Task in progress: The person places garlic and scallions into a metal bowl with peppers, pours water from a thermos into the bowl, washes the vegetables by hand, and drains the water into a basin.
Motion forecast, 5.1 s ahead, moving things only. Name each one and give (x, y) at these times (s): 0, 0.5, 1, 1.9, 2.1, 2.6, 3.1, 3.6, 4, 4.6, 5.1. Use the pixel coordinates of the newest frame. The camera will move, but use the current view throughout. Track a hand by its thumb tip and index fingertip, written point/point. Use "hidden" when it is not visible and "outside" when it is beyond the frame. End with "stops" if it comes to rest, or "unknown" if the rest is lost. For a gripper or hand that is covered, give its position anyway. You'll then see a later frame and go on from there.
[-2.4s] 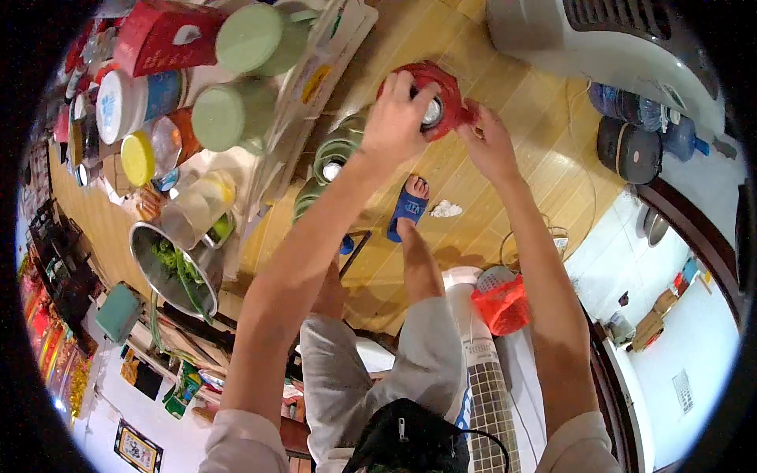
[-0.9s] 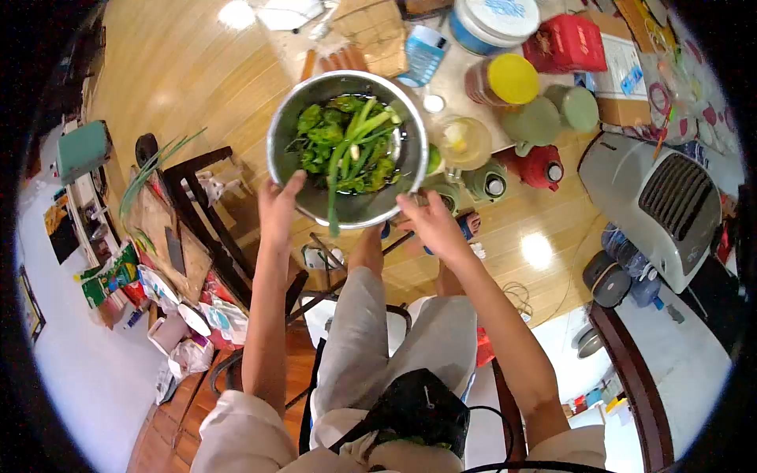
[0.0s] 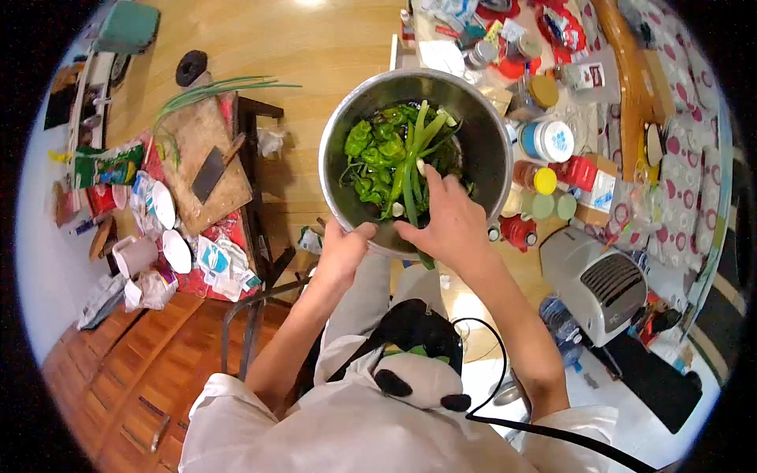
large metal bowl: (415, 162) (258, 168) (115, 97) hidden hidden hidden hidden hidden hidden hidden hidden
green peppers: (380, 157) (257, 169) (138, 112) outside hidden hidden hidden hidden hidden (75, 76) (70, 84)
cut scallions: (415, 160) (278, 134) (115, 85) hidden hidden hidden hidden hidden hidden hidden hidden
left hand: (372, 222)/(370, 211) (291, 248)/(296, 229) (150, 156)/(158, 144) outside unknown
right hand: (406, 209)/(433, 160) (290, 190)/(305, 161) (122, 123)/(114, 66) unknown

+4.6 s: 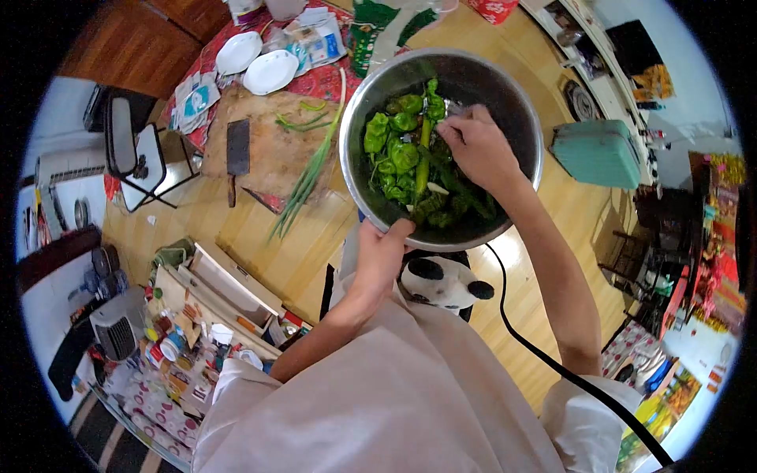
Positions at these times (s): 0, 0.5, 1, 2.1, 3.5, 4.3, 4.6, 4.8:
large metal bowl: (441, 149) (414, 135) (426, 136) (406, 126) (406, 132) stops
green peppers: (402, 150) (373, 145) (384, 149) (376, 144) (372, 150) (370, 155) (369, 156) (370, 146)
cut scallions: (464, 189) (426, 142) (408, 146) (426, 151) (437, 158) (429, 155) (426, 151) (432, 153)
left hand: (409, 219)/(411, 204) (402, 216)/(399, 199) (424, 219)/(413, 199) (408, 205)/(404, 190) (403, 214)/(398, 198) stops
right hand: (440, 129)/(444, 121) (415, 206)/(445, 119) (419, 187)/(428, 124) (419, 121)/(407, 118) (447, 128)/(425, 122) (447, 122)/(438, 116) (448, 117)/(436, 113) (406, 103)/(404, 75)

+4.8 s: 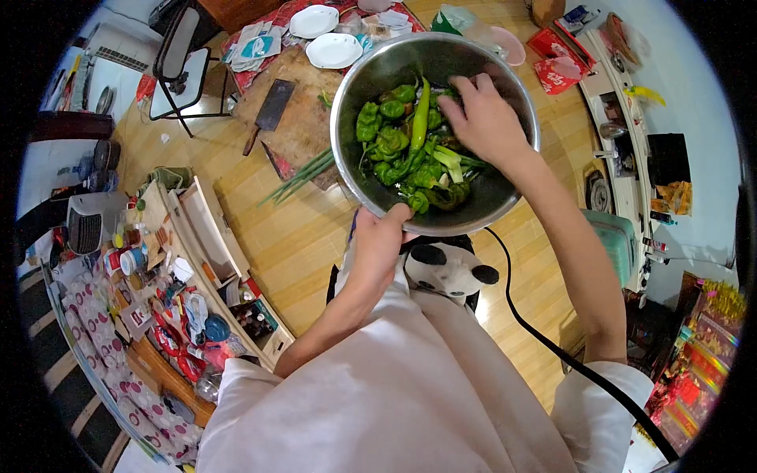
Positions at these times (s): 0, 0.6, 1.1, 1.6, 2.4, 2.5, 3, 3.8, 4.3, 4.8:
large metal bowl: (435, 134) (436, 137) (445, 135) (455, 148) (460, 143) (453, 142) (454, 142) (450, 138) (448, 146) (444, 150)
green peppers: (400, 138) (401, 152) (409, 145) (424, 155) (429, 155) (425, 151) (430, 168) (427, 157) (428, 170) (424, 178)
cut scallions: (453, 160) (455, 175) (465, 179) (475, 183) hidden hidden hidden (477, 169) (482, 177) (481, 179)
left hand: (407, 201)/(410, 190) (403, 207)/(408, 195) (409, 203)/(414, 193) (413, 208)/(418, 197) (422, 210)/(428, 195) (421, 207)/(427, 192) (420, 205)/(426, 194) (414, 200)/(421, 191) (416, 206)/(421, 199) (417, 210)/(421, 203)
right hand: (447, 114)/(454, 91) (393, 123)/(414, 111) (405, 113)/(433, 72) (428, 160)/(419, 102) (424, 115)/(427, 84) (422, 109)/(425, 74) (385, 146)/(383, 114) (433, 100)/(436, 88) (418, 121)/(411, 106) (417, 156)/(405, 138)

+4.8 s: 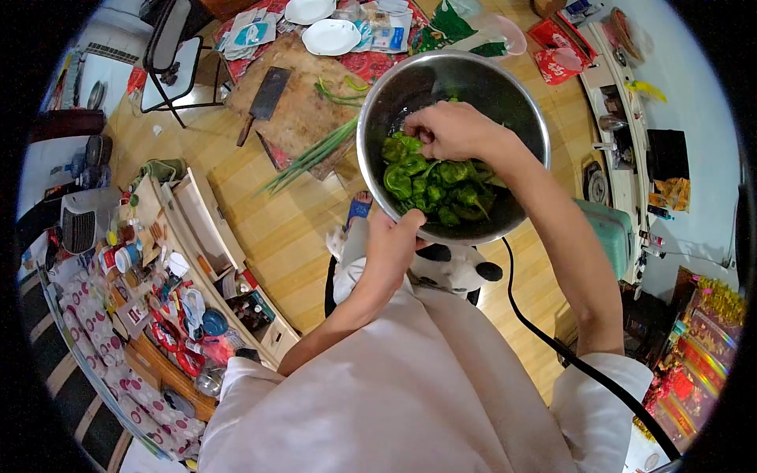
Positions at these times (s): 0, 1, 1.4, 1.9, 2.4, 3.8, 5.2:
large metal bowl: (453, 147) (452, 143) (452, 137) (453, 138) (450, 146) (341, 129) (251, 193)
green peppers: (431, 174) (424, 175) (422, 155) (424, 155) (426, 169) (337, 167) (255, 215)
cut scallions: (491, 179) (500, 163) (503, 156) (477, 171) (478, 176) (405, 122) hidden
left hand: (424, 210)/(428, 201) (417, 210)/(420, 195) (418, 208)/(420, 188) (414, 207)/(418, 192) (416, 212)/(419, 202) (327, 209)/(331, 192) (279, 266)/(270, 246)
right hand: (424, 152)/(411, 132) (403, 137)/(398, 130) (391, 171)/(399, 121) (432, 103)/(430, 78) (423, 148)/(418, 123) (301, 165)/(287, 123) (269, 213)/(248, 180)

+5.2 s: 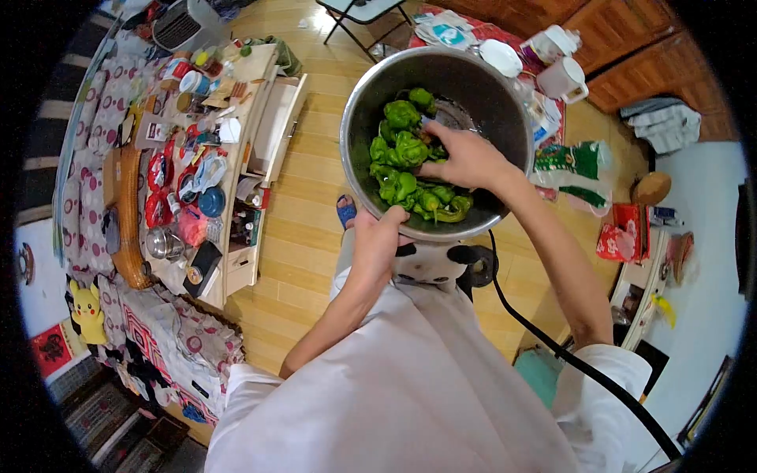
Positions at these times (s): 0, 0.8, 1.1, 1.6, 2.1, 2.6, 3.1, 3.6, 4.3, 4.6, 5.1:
large metal bowl: (436, 143) (279, 68) (276, 39) outside outside outside outside outside outside outside outside
green peppers: (409, 157) (267, 80) (271, 51) (269, 13) outside outside outside outside outside outside outside
cut scallions: hidden (288, 84) (285, 50) (279, 2) outside outside outside outside outside outside outside
left hand: (403, 207)/(403, 188) (255, 117)/(262, 110) (251, 79)/(261, 80) (248, 25)/(253, 27) outside outside outside outside outside outside outside
right hand: (425, 168)/(427, 132) (281, 43)/(293, 38) (289, 11)/(291, 11) outside outside outside outside outside outside outside outside

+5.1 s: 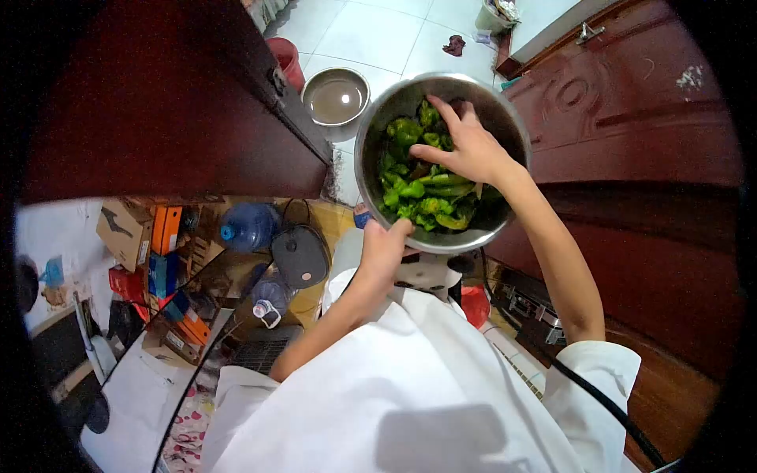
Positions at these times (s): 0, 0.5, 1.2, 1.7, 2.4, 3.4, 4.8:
large metal bowl: (442, 162) (424, 44) (410, 7) (390, 16) outside (403, 11) (405, 4)
green peppers: (422, 168) (403, 53) (397, 4) (373, 26) (376, 11) (387, 20) (393, 10)
cut scallions: (454, 190) (428, 66) hidden hidden hidden (424, 39) (415, 13)
left hand: (412, 218)/(412, 205) (407, 82)/(404, 77) (408, 34)/(405, 35) (390, 48)/(389, 49) (383, 31)/(383, 33) (399, 45)/(400, 46) (403, 37)/(401, 37)
right hand: (418, 149)/(433, 94) (427, 92)/(415, 39) outside (399, 36)/(382, 7) (413, 31)/(393, 9) (402, 21)/(404, 18) (426, 8)/outside

